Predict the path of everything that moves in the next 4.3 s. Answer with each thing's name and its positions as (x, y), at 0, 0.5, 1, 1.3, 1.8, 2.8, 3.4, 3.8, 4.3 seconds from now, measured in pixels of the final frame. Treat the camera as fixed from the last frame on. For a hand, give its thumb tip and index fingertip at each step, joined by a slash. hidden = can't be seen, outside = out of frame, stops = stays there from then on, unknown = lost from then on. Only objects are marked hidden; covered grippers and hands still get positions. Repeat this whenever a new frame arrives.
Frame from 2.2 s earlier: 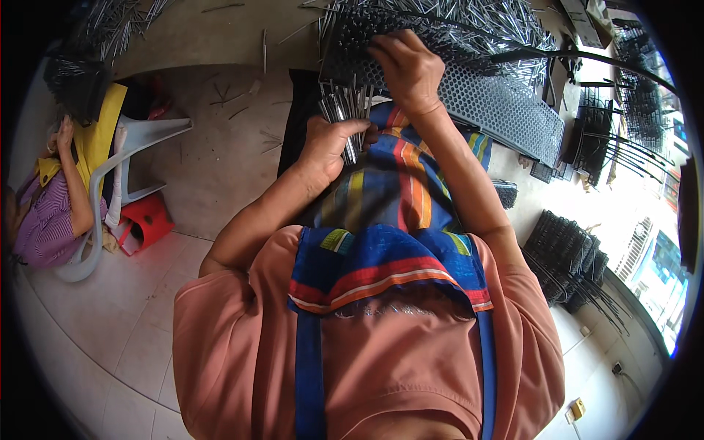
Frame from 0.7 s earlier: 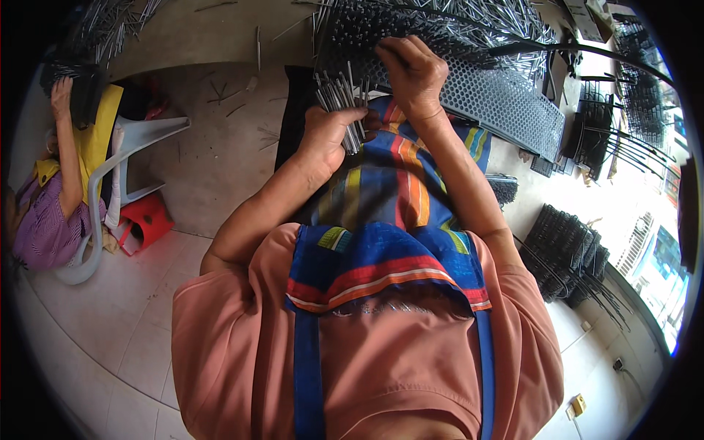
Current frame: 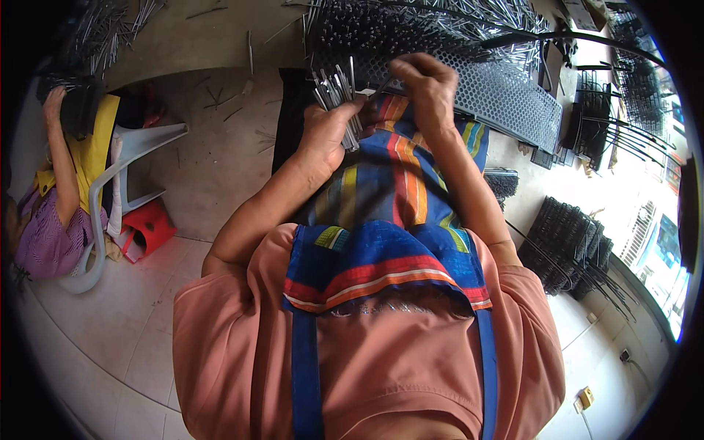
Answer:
bundle of thin metal rods: (339, 101) (346, 105) (345, 109) (351, 117) (348, 113) (352, 108) (353, 110) (351, 107) (348, 106)
thin metal rod: hidden (370, 83) (372, 86) (374, 86) (378, 87) (420, 63) hidden hidden hidden
left hand: (365, 103)/(368, 98) (365, 111)/(370, 104) (366, 117)/(368, 109) (370, 128)/(373, 122) (369, 120)/(372, 114) (373, 113)/(377, 107) (374, 114)/(378, 112) (373, 109)/(376, 104) (373, 107)/(374, 102)
right hand: (389, 67)/(390, 66) (404, 49)/(408, 44) (401, 54)/(405, 46) (401, 53)/(406, 46) (396, 58)/(400, 50) (419, 64)/(420, 65) (410, 58)/(413, 51) (415, 58)/(418, 52) (406, 72)/(410, 59)

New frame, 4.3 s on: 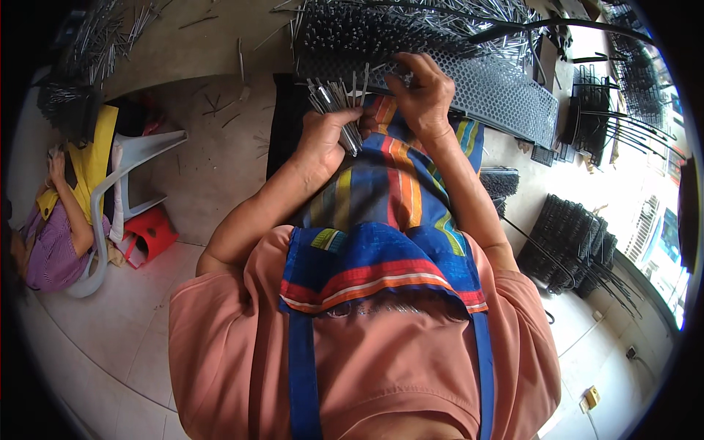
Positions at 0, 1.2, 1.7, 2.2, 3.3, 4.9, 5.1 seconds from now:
bundle of thin metal rods: (338, 108) (351, 115) (353, 117) (348, 113) (309, 115) (323, 123) (322, 120)
left hand: (362, 109)/(364, 104) (371, 123)/(374, 114) (370, 130)/(376, 124) (367, 123)/(372, 113) (331, 116)/(331, 107) (342, 136)/(346, 121) (340, 132)/(343, 116)
right hand: (394, 72)/(397, 59) (425, 64)/(426, 64) (409, 64)/(413, 57) (407, 58)/(408, 48) (332, 45)/(332, 38) (347, 40)/(353, 33) (343, 44)/(347, 36)

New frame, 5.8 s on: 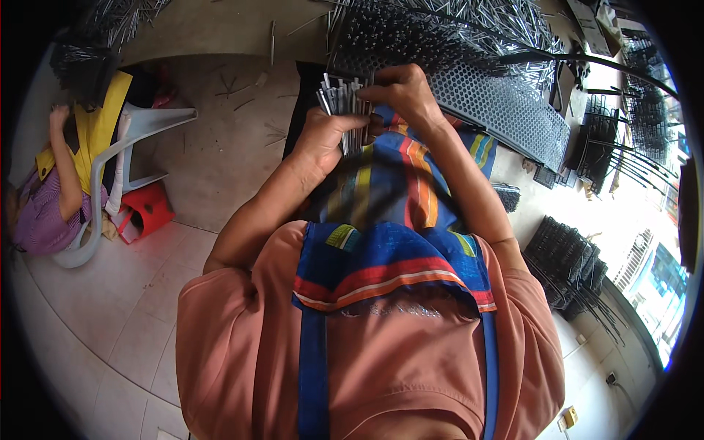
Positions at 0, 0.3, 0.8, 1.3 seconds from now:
thin metal rod: (370, 93) (396, 61) hidden hidden
right hand: (368, 88)/(374, 88) (396, 52)/(396, 54) (396, 47)/(399, 41) (389, 53)/(392, 45)

